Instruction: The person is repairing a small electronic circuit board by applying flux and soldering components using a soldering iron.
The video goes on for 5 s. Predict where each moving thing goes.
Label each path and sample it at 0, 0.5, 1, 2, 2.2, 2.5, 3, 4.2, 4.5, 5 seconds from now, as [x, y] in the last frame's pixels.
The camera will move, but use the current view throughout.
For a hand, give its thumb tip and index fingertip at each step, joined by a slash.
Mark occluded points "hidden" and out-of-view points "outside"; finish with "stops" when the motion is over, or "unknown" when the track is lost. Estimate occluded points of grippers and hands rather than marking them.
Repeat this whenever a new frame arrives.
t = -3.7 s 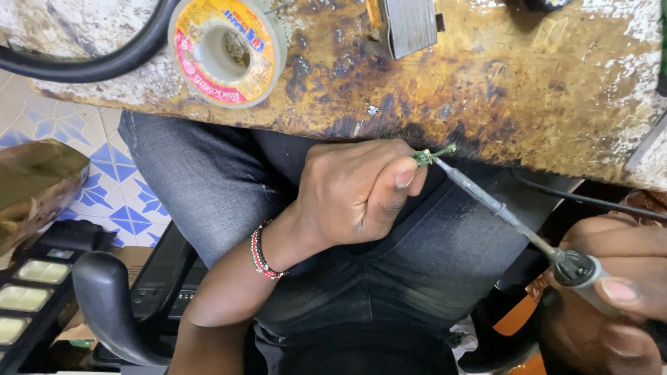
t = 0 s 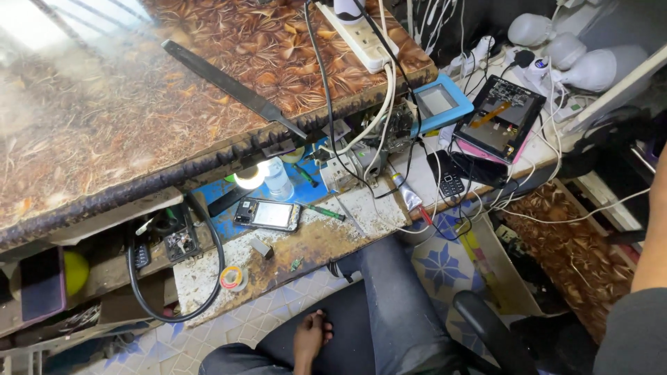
clear plastic box of components: hidden hidden [553, 164] [406, 318] [409, 318] [408, 321] [406, 321] [413, 324] stops
left hand: [318, 311]/[328, 318] [317, 319]/[323, 324] [331, 313]/[337, 309] [379, 301]/[379, 296] [380, 298]/[382, 296] [381, 304]/[385, 303] [383, 305]/[371, 294] [387, 354]/[380, 334] stops

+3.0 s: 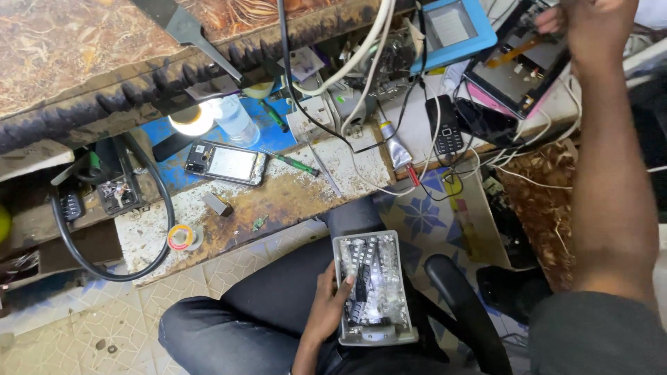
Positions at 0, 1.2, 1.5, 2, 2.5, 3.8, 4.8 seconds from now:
left hand: [350, 272]/[340, 253] [350, 314]/[346, 292] [350, 319]/[347, 294] [348, 318]/[342, 295] [331, 308]/[330, 293] [352, 317]/[364, 314] [353, 324]/[362, 311]
right hand: outside/[538, 15] [397, 307]/[391, 293] [391, 320]/[388, 304] [382, 292]/[375, 286] [374, 281]/[359, 279] [355, 311]/[353, 311] [353, 312]/[349, 310]

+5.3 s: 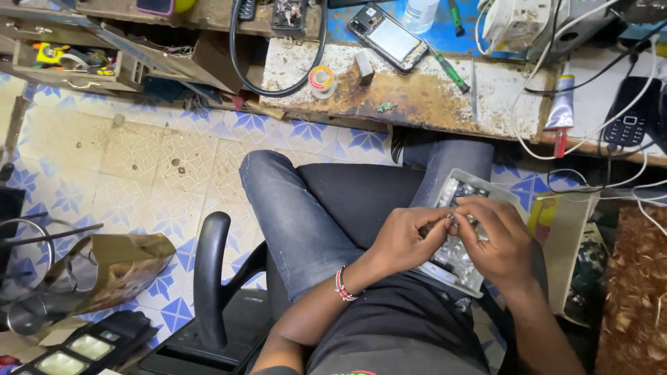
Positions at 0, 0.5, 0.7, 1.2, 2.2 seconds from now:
tiny silver charging port: [452, 214] [445, 213] [442, 214] [432, 204] hidden
left hand: [448, 219]/[459, 207] [441, 214]/[456, 209] [439, 211]/[455, 207] [429, 203]/[446, 197] [432, 214]/[447, 198]
right hand: [457, 210]/[456, 206] [451, 215]/[452, 213] [447, 218]/[448, 216] [471, 220]/[464, 216] [455, 230]/[438, 224]

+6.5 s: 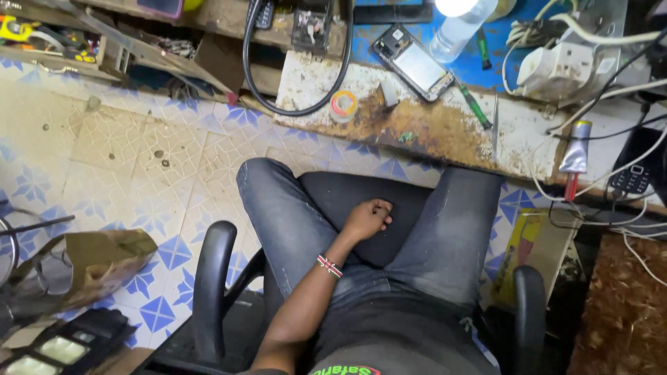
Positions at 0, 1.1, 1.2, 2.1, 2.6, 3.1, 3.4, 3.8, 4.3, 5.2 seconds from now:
tiny silver charging port: hidden hidden [380, 185] hidden hidden hidden hidden hidden [430, 192] [422, 196]
small black USB plug: hidden hidden hidden hidden hidden hidden [324, 32] [400, 150] [447, 203] [442, 203]
left hand: [385, 210]/[390, 209] [385, 186]/[393, 185] [376, 179]/[386, 179] [326, 201]/[329, 194] [325, 201]/[328, 193] [327, 200]/[329, 192] [322, 197]/[326, 186] [372, 167]/[374, 150] [426, 198]/[430, 186] [418, 203]/[421, 184]
right hand: [634, 206]/[604, 191] [385, 195]/[375, 149] [371, 198]/[357, 152] [317, 32]/[318, 19] [320, 22]/[313, 15] [317, 21]/[315, 28] [321, 39]/[325, 39] [407, 149]/[411, 141] [452, 213]/[450, 195] [451, 212]/[450, 194]

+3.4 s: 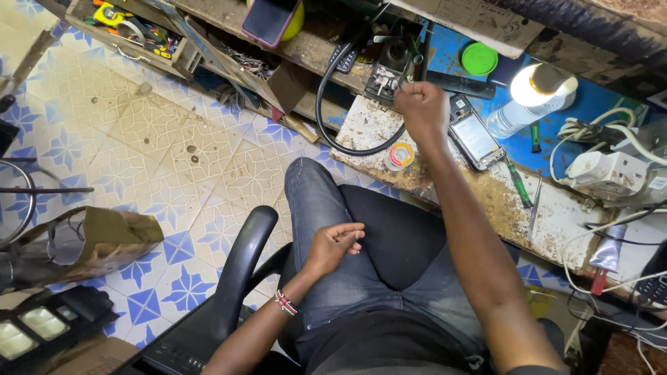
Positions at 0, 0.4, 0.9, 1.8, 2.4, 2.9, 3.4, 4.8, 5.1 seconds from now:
tiny silver charging port: hidden hidden [480, 261] [472, 264] [475, 269] [487, 273] [486, 271] [473, 267] [473, 271]
small black USB plug: [400, 90] [453, 212] [493, 275] [491, 276] [491, 277] [495, 280] [500, 277] [485, 276] [480, 277]
left hand: [357, 234]/[362, 224] [424, 223]/[428, 207] [476, 266]/[480, 255] [468, 270]/[473, 252] [473, 274]/[478, 257] [472, 271]/[475, 257] [475, 275]/[481, 261] [467, 269]/[467, 259] [468, 272]/[468, 263]
right hand: [397, 96]/[399, 96] [460, 213]/[464, 206] [497, 287]/[496, 268] [499, 286]/[500, 268] [498, 290]/[498, 273] [495, 292]/[497, 272] [505, 288]/[504, 273] [485, 284]/[496, 272] [481, 280]/[487, 269]

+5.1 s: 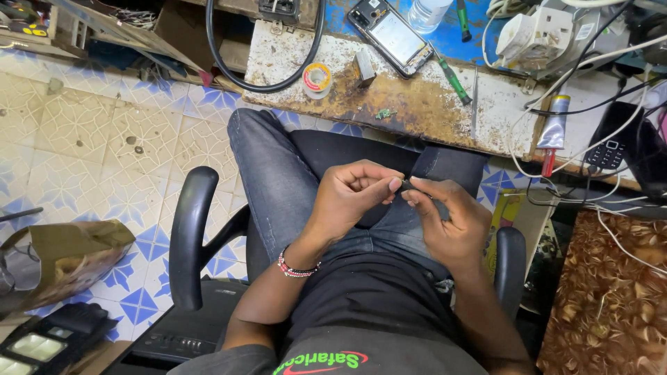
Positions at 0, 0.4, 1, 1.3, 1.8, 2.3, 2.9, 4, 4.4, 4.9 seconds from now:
tiny silver charging port: [401, 181] [403, 177] [463, 162] [480, 167] [482, 161] [483, 166] [479, 170] [459, 132] [452, 135] [449, 131]
small black USB plug: [407, 185] [409, 181] [471, 167] [489, 171] [491, 166] [491, 170] [486, 175] [472, 135] [461, 136] [456, 132]
round tub of yellow flux: outside outside outside outside outside outside outside [461, 110] stops
left hand: [397, 184]/[398, 175] [399, 182]/[402, 173] [458, 26]/outside outside outside outside [476, 17]/outside [445, 148]/[434, 105] stops
right hand: [410, 189]/[412, 175] [413, 185]/[414, 174] [474, 171]/[472, 164] [492, 175]/[489, 170] [495, 169]/[490, 164] [495, 171]/[493, 168] [492, 177]/[487, 173] [470, 139]/[470, 127] [467, 137]/[466, 129] [466, 131]/[461, 120]

